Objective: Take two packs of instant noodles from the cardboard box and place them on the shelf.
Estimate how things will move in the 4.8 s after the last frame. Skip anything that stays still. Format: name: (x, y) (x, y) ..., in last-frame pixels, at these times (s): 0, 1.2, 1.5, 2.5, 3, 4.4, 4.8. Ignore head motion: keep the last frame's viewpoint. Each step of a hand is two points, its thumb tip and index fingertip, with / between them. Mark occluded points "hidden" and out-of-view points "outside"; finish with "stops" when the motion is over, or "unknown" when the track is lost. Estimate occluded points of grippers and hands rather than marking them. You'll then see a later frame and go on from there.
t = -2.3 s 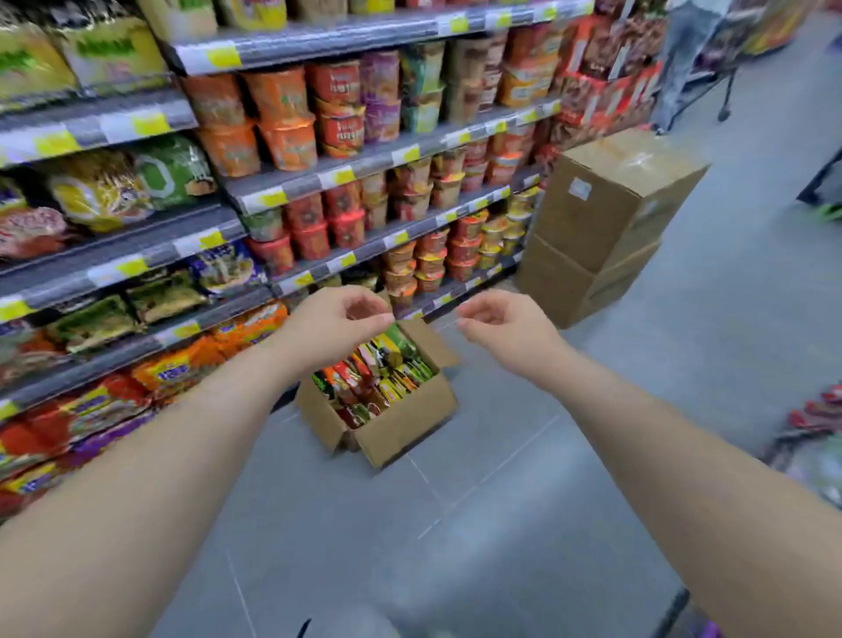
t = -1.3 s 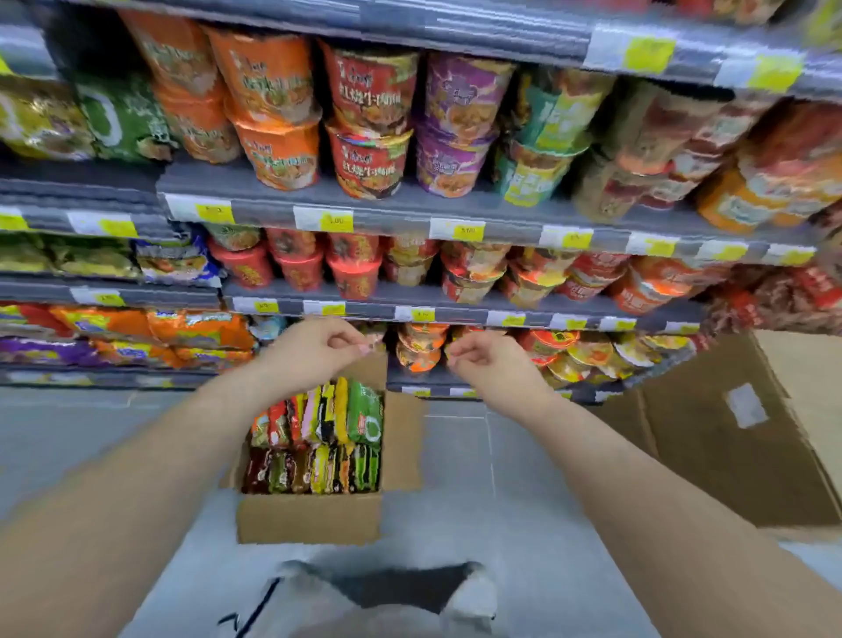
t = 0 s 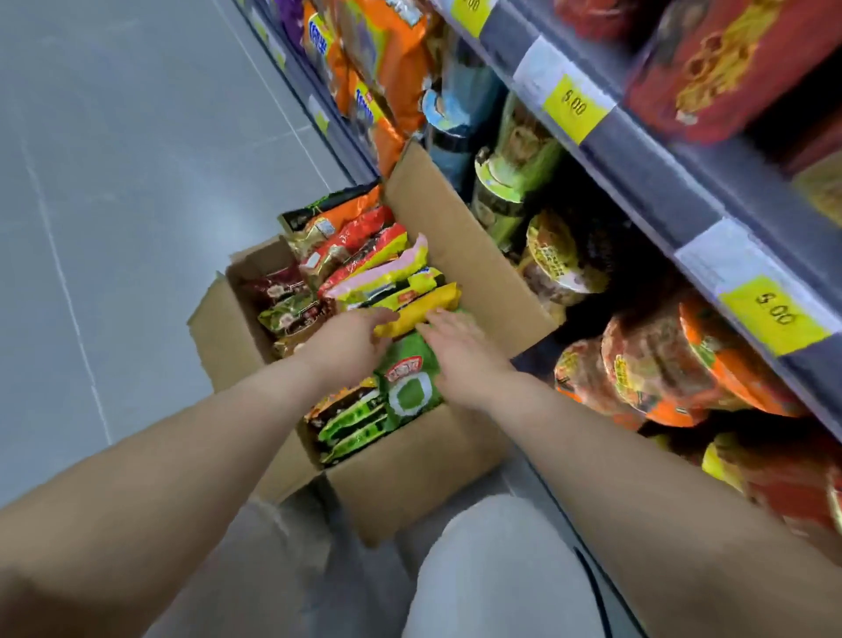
yellow noodle pack: (418, 310) (373, 291) (207, 134) hidden outside outside outside
green noodle pack: (409, 378) (456, 338) (616, 145) hidden hidden outside outside
left hand: (386, 338)/(396, 314) (347, 279)/(333, 243) unknown
right hand: (439, 368)/(420, 316) (492, 364)/(513, 313) unknown

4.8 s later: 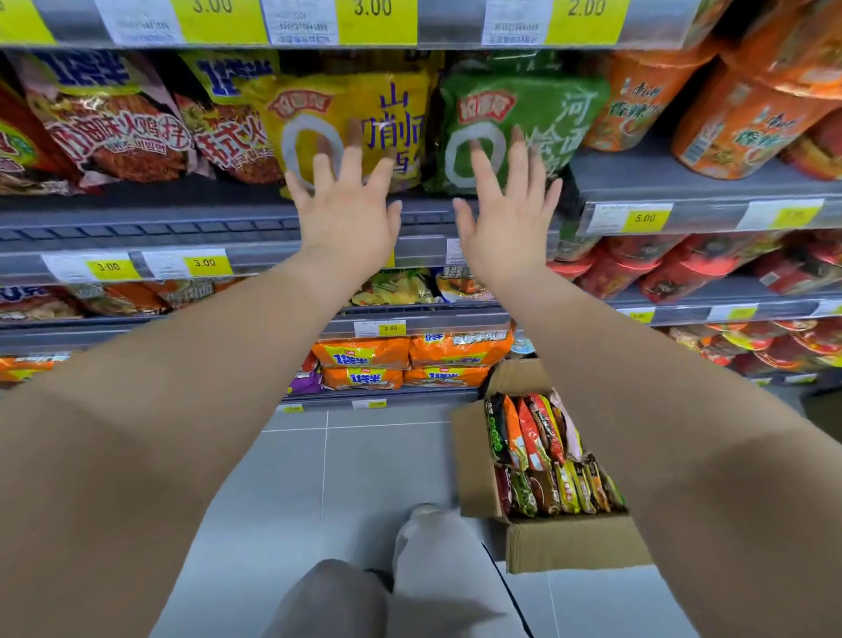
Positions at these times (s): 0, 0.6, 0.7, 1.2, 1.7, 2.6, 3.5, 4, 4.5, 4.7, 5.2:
yellow noodle pack: (345, 129) (365, 138) stops
pink and yellow noodle pack: (566, 424) (566, 424) (566, 424) (566, 424) (566, 424) (566, 424) (566, 424) (564, 418) (540, 408) (541, 406) (602, 431)
black and yellow noodle pack: (585, 424) (585, 424) (585, 424) (585, 424) (585, 424) (585, 424) (585, 424) (585, 424) (592, 431) (604, 428) (672, 406)
left hand: (394, 203)/(385, 156) (393, 210)/(375, 165) (392, 232)/(375, 191) (565, 553)/(560, 470) outside outside (753, 420)/(720, 415) (604, 445)/(584, 432) (585, 425)/(560, 427) (576, 429)/(560, 425) (670, 442)/(637, 444)
right hand: (463, 201)/(478, 152) (473, 213)/(487, 184) (484, 231)/(496, 194) outside/(768, 538) outside outside (764, 371)/(731, 363) (621, 410)/(590, 407) (612, 409)/(598, 409) (622, 409)/(605, 406) (695, 396)/(673, 381)

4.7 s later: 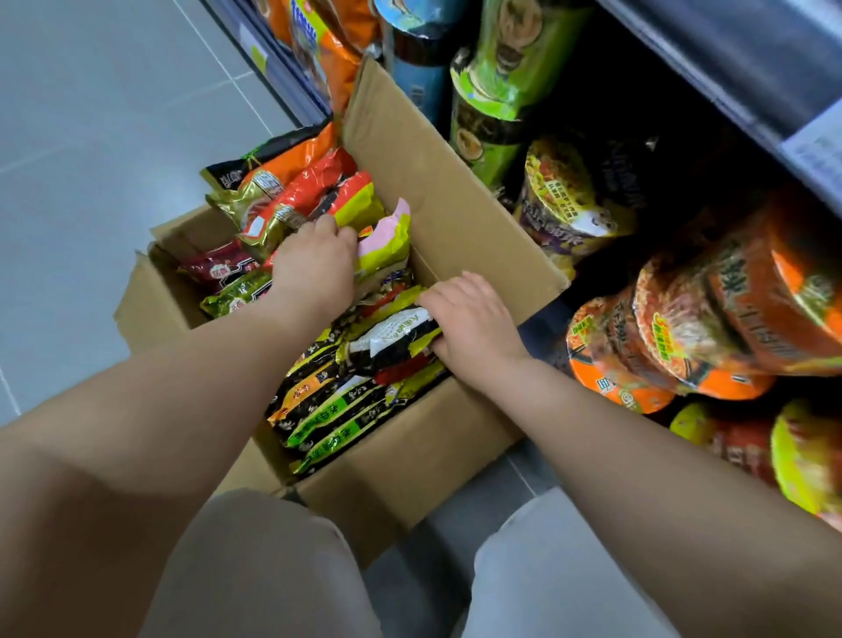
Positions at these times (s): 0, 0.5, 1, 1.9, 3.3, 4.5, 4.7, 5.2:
pink and yellow noodle pack: (382, 245) (261, 147) hidden hidden hidden outside outside outside
black and yellow noodle pack: (392, 334) (416, 236) hidden hidden hidden hidden hidden hidden
left hand: (353, 275)/(339, 243) (201, 147)/(163, 88) unknown
right hand: (445, 343)/(428, 307) (471, 255)/(489, 207) unknown

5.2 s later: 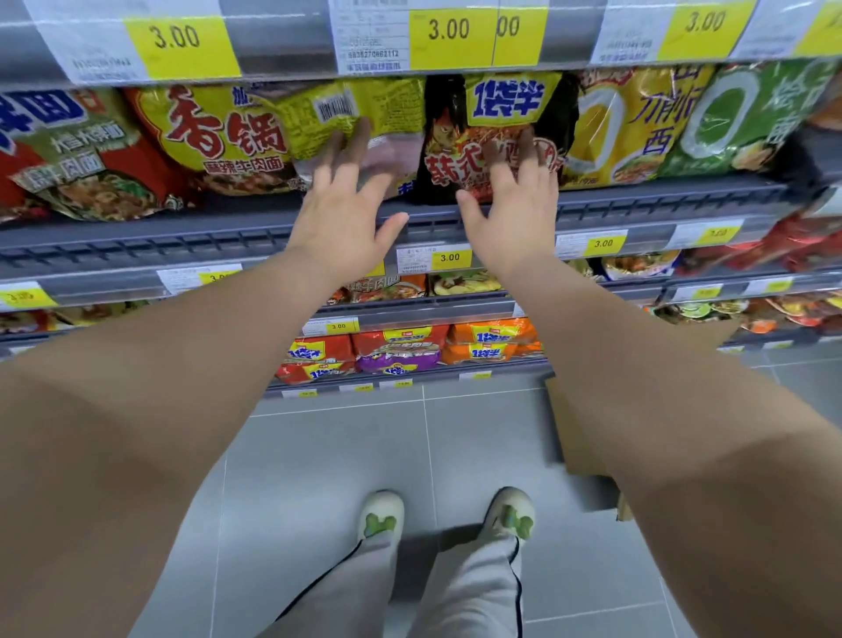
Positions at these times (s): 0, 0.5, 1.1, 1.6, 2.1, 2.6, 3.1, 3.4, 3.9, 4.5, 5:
black and yellow noodle pack: (497, 132) (505, 147) stops
red noodle pack with blue lettering: hidden hidden hidden hidden hidden hidden (708, 398) (708, 398) (658, 390) (647, 381) (821, 400)
red and yellow noodle pack: hidden hidden hidden hidden hidden hidden (725, 391) (725, 391) (673, 398) (693, 396) outside
left hand: (403, 216)/(395, 178) (462, 285)/(472, 258) outside outside outside outside outside (754, 424)/(732, 416) (675, 419)/(652, 406) (655, 394)/(640, 397) (833, 421)/(803, 419)
right hand: (464, 188)/(494, 149) (551, 288)/(567, 248) outside outside outside outside outside (754, 377)/(725, 370) (671, 389)/(653, 392) (703, 389)/(689, 383) outside/(839, 349)

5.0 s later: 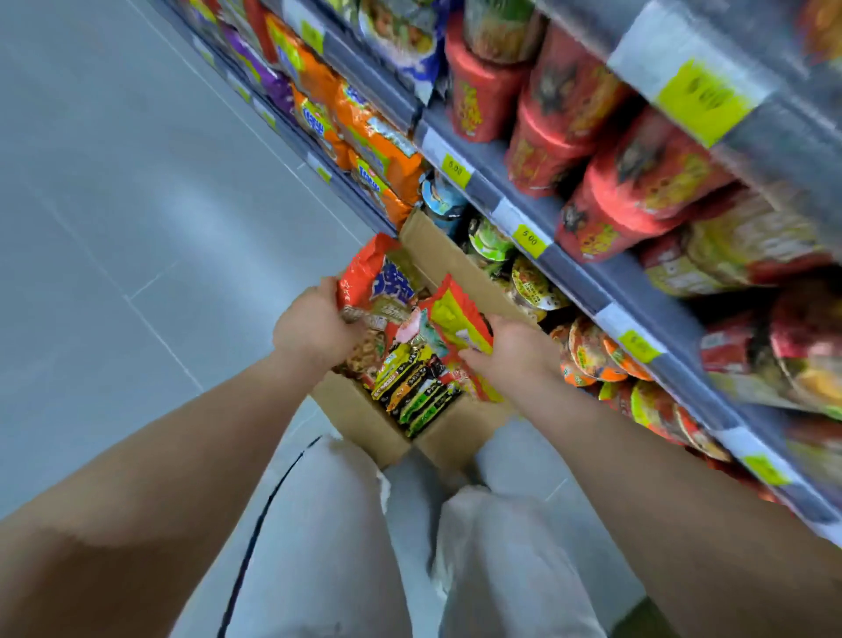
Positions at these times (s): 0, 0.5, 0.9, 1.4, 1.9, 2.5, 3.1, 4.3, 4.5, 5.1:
red noodle pack with blue lettering: (374, 296) (122, 360) outside outside outside outside outside outside outside outside
red and yellow noodle pack: (460, 332) (342, 330) outside outside outside outside outside outside outside outside
left hand: (359, 320)/(344, 295) (131, 385)/(72, 343) outside outside outside outside outside outside outside outside
right hand: (461, 344)/(485, 326) (338, 345)/(400, 305) outside outside outside outside outside outside outside outside

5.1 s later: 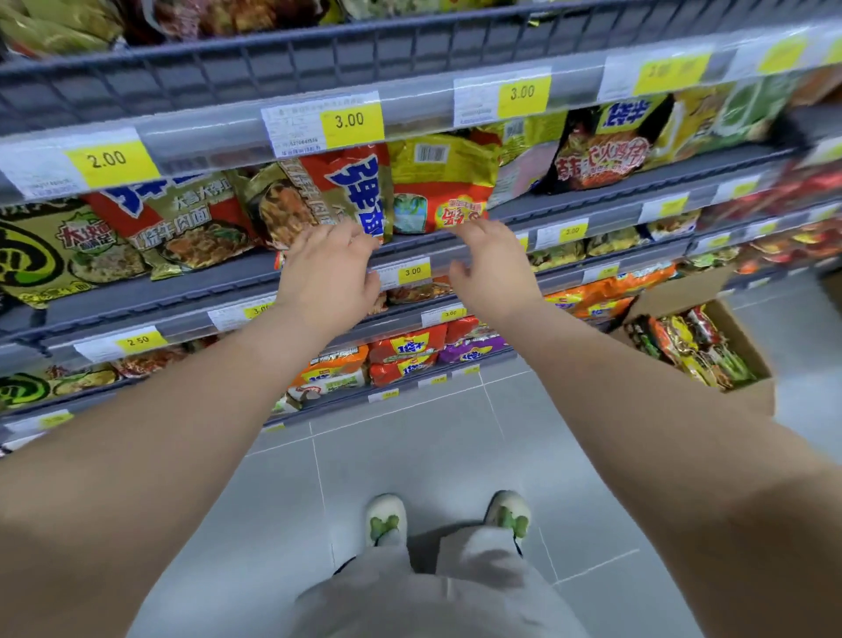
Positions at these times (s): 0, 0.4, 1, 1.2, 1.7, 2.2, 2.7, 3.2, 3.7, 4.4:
left hand: (373, 268)/(370, 238) (636, 369)/(636, 345) outside outside outside outside outside outside (775, 337)/(758, 341) (667, 342)/(649, 342)
right hand: (462, 254)/(457, 224) (732, 393)/(722, 367) outside outside outside outside outside outside (763, 313)/(741, 310) (682, 329)/(672, 333)

